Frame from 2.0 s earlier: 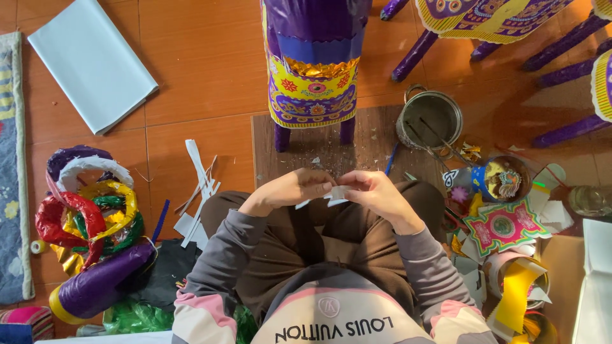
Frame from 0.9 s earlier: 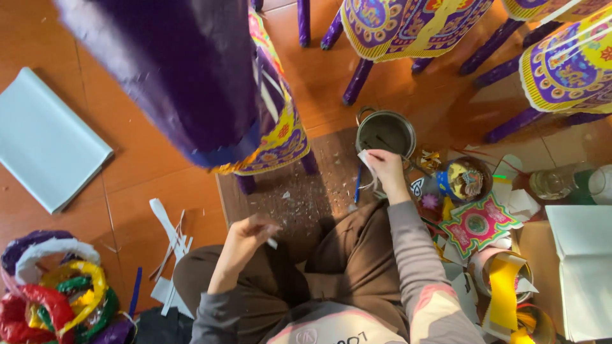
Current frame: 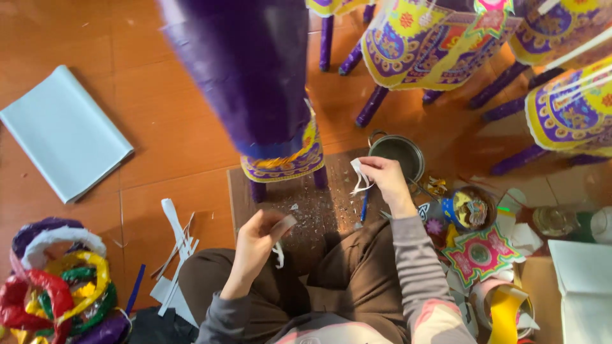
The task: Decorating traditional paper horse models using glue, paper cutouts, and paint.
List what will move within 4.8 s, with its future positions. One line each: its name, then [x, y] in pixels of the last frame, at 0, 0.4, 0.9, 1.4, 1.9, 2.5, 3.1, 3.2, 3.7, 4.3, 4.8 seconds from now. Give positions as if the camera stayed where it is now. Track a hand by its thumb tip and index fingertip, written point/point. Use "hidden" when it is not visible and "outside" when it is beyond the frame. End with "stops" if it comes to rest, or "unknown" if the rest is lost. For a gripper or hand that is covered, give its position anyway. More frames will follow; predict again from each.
white paper tassel strip: [279, 247] [292, 241] [287, 232] [276, 218] [246, 181] [245, 159] [255, 168] [255, 169] [259, 175] [253, 179] [251, 178]
white paper tassel strip: [361, 177] [372, 171] [360, 172] [327, 217] [328, 178] [305, 150] [303, 156] [301, 158] [304, 162] [302, 171] [304, 165]
left hand: [288, 224]/[287, 214] [306, 221]/[304, 203] [296, 222]/[295, 204] [280, 206]/[277, 184] [204, 210]/[210, 165] [200, 200]/[212, 132] [212, 195]/[218, 132] [219, 197]/[221, 131] [215, 198]/[213, 141] [229, 196]/[216, 137] [232, 196]/[215, 137]
right hand: [359, 168]/[359, 160] [318, 214]/[311, 215] [310, 228]/[302, 225] [314, 211]/[309, 212] [345, 172]/[334, 156] [315, 142]/[307, 116] [312, 133]/[299, 113] [311, 131]/[300, 115] [321, 124]/[315, 112] [323, 138]/[306, 130] [327, 134]/[307, 130]

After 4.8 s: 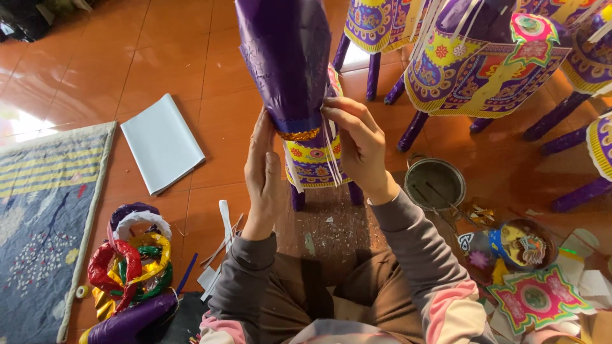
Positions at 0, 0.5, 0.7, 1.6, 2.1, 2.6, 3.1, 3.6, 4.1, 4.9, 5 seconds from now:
paper eye cutout: hidden hidden hidden [466, 242] [420, 242] [358, 242] [336, 248] [250, 194] [228, 93] [240, 68] [238, 68]
paper eye cutout: hidden hidden hidden hidden hidden [471, 234] [464, 241] [508, 213] [347, 95] [306, 55] [307, 55]
left hand: [269, 154]/[264, 115] [243, 144]/[238, 113] [249, 172]/[241, 160] [304, 225]/[304, 225] [371, 258]/[376, 248] [356, 242]/[356, 241] [334, 249]/[334, 246] [249, 194]/[251, 192] [233, 91]/[227, 88] [242, 63]/[236, 61] [238, 67]/[234, 62]
right hand: [340, 116]/[323, 109] [351, 126]/[342, 119] [432, 196]/[436, 192] [465, 250]/[470, 254] [427, 249]/[429, 246] [472, 242]/[468, 239] [468, 245]/[467, 247] [511, 218]/[514, 212] [358, 94]/[365, 83] [311, 58]/[316, 51] [313, 56]/[316, 50]

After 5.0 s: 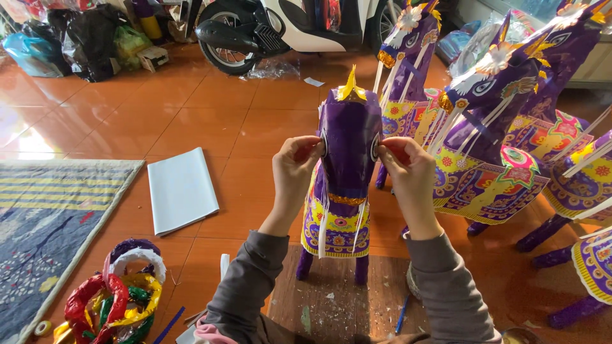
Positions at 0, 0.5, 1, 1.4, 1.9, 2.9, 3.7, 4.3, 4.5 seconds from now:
left hand: [324, 144]/[321, 141] [315, 161]/[327, 142] [312, 159]/[325, 141] [314, 162]/[327, 145] [309, 162]/[323, 145] [308, 328]/[314, 322] outside outside outside
right hand: [378, 148]/[381, 145] [376, 153]/[381, 137] [375, 152]/[381, 136] [377, 144]/[379, 140] [391, 157]/[385, 147] outside outside outside outside

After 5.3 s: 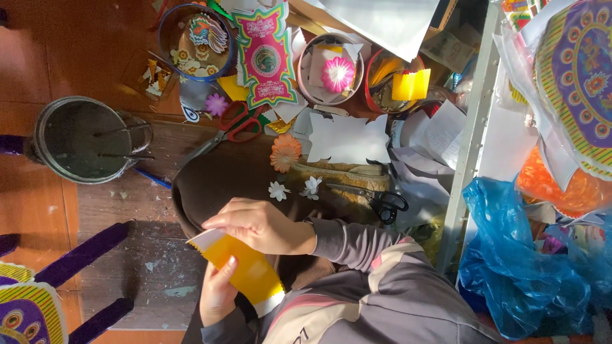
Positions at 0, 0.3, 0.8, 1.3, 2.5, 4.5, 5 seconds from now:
stack of serrated yellow paper strips: [241, 268] [247, 242] [247, 238] [246, 234] [244, 233] [217, 210] [338, 83]
pink paper flower with paper scraps: [338, 74] [338, 74] [338, 70] [328, 84] [353, 67] [332, 75] [332, 75]
white feathered paper cutout: hidden hidden hidden hidden hidden [273, 189] [358, 101]
left hand: [233, 259]/[235, 242] [252, 231]/[256, 243] [253, 222]/[258, 231] [252, 220]/[261, 232] [249, 219]/[263, 232] [201, 210]/[207, 183] [203, 230]/[193, 205]
right hand: [220, 231]/[206, 225] [255, 193]/[245, 170] [342, 79]/[333, 77] [339, 87]/[342, 90] [358, 56]/[375, 63] [272, 186]/[261, 175] [361, 102]/[363, 111]

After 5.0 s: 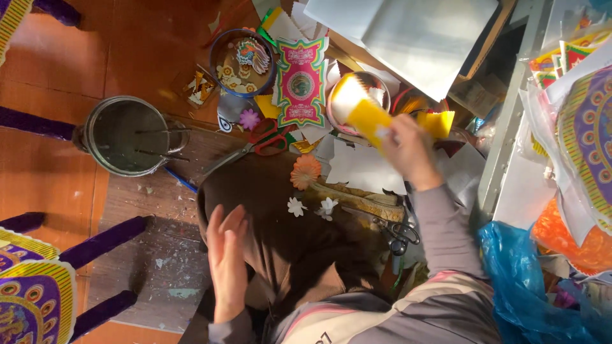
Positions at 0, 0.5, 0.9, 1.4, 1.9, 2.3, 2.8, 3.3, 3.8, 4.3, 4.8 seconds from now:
stack of serrated yellow paper strips: [366, 115] [414, 117] [414, 117] [414, 117] [414, 117] [414, 117] [414, 117] [414, 117] hidden hidden hidden
white feathered paper cutout: [384, 134] [319, 181] [259, 224] [261, 228] [243, 220] [254, 225] [241, 226] [230, 261] outside outside outside
thin dark glue brush: [164, 131] [164, 131] [164, 131] [164, 131] [164, 131] [164, 131] [164, 131] [164, 131] [157, 138] [151, 145] [162, 159]
left hand: [230, 233]/[222, 209] [244, 237]/[244, 224] [256, 233]/[240, 211] [260, 231]/[244, 215] [245, 225]/[226, 215] [257, 235]/[227, 214] [230, 233]/[230, 228] [215, 271]/[204, 251] outside outside outside
right hand: [386, 135]/[388, 144] [380, 135]/[376, 145] [255, 224]/[259, 222] [258, 218]/[248, 199] [257, 238]/[258, 211] [261, 214]/[255, 210] [280, 216]/[265, 198] [245, 243]/[219, 222] outside [165, 182]/[155, 162] [179, 174]/[183, 177]

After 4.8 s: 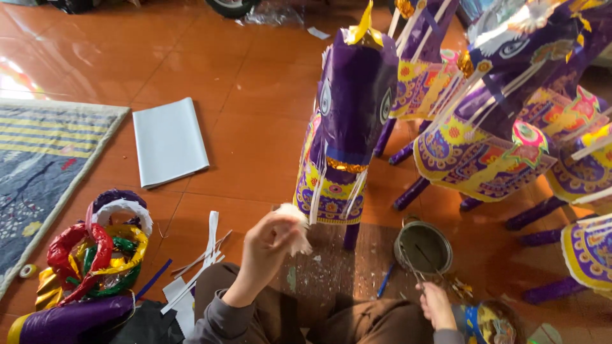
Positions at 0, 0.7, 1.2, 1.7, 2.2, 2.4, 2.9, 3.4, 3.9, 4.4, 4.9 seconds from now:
white feathered paper cutout: [295, 229] [345, 220] [341, 217] [342, 217] [343, 219] [344, 219] [335, 224] [361, 237] [361, 167] [363, 104] [362, 107]
thin dark glue brush: [411, 265] [425, 115] [435, 125] [452, 101] [398, 88] [399, 85] hidden hidden hidden hidden hidden
left hand: [297, 236]/[297, 220] [346, 215]/[356, 208] [344, 210]/[351, 207] [346, 207]/[352, 208] [347, 206]/[350, 208] [347, 207]/[349, 208] [342, 218]/[343, 218] [360, 232]/[362, 216] [343, 178]/[353, 159] [346, 119]/[358, 89] [331, 123]/[341, 91]
right hand: [424, 287]/[418, 287] [476, 140]/[461, 122] [486, 139]/[467, 131] [494, 122]/[478, 112] [465, 83]/[464, 76] [471, 85]/[466, 80] [471, 206]/[460, 201] [391, 239]/[390, 234] [370, 177]/[376, 162] [376, 112]/[377, 90] [401, 125]/[395, 108]

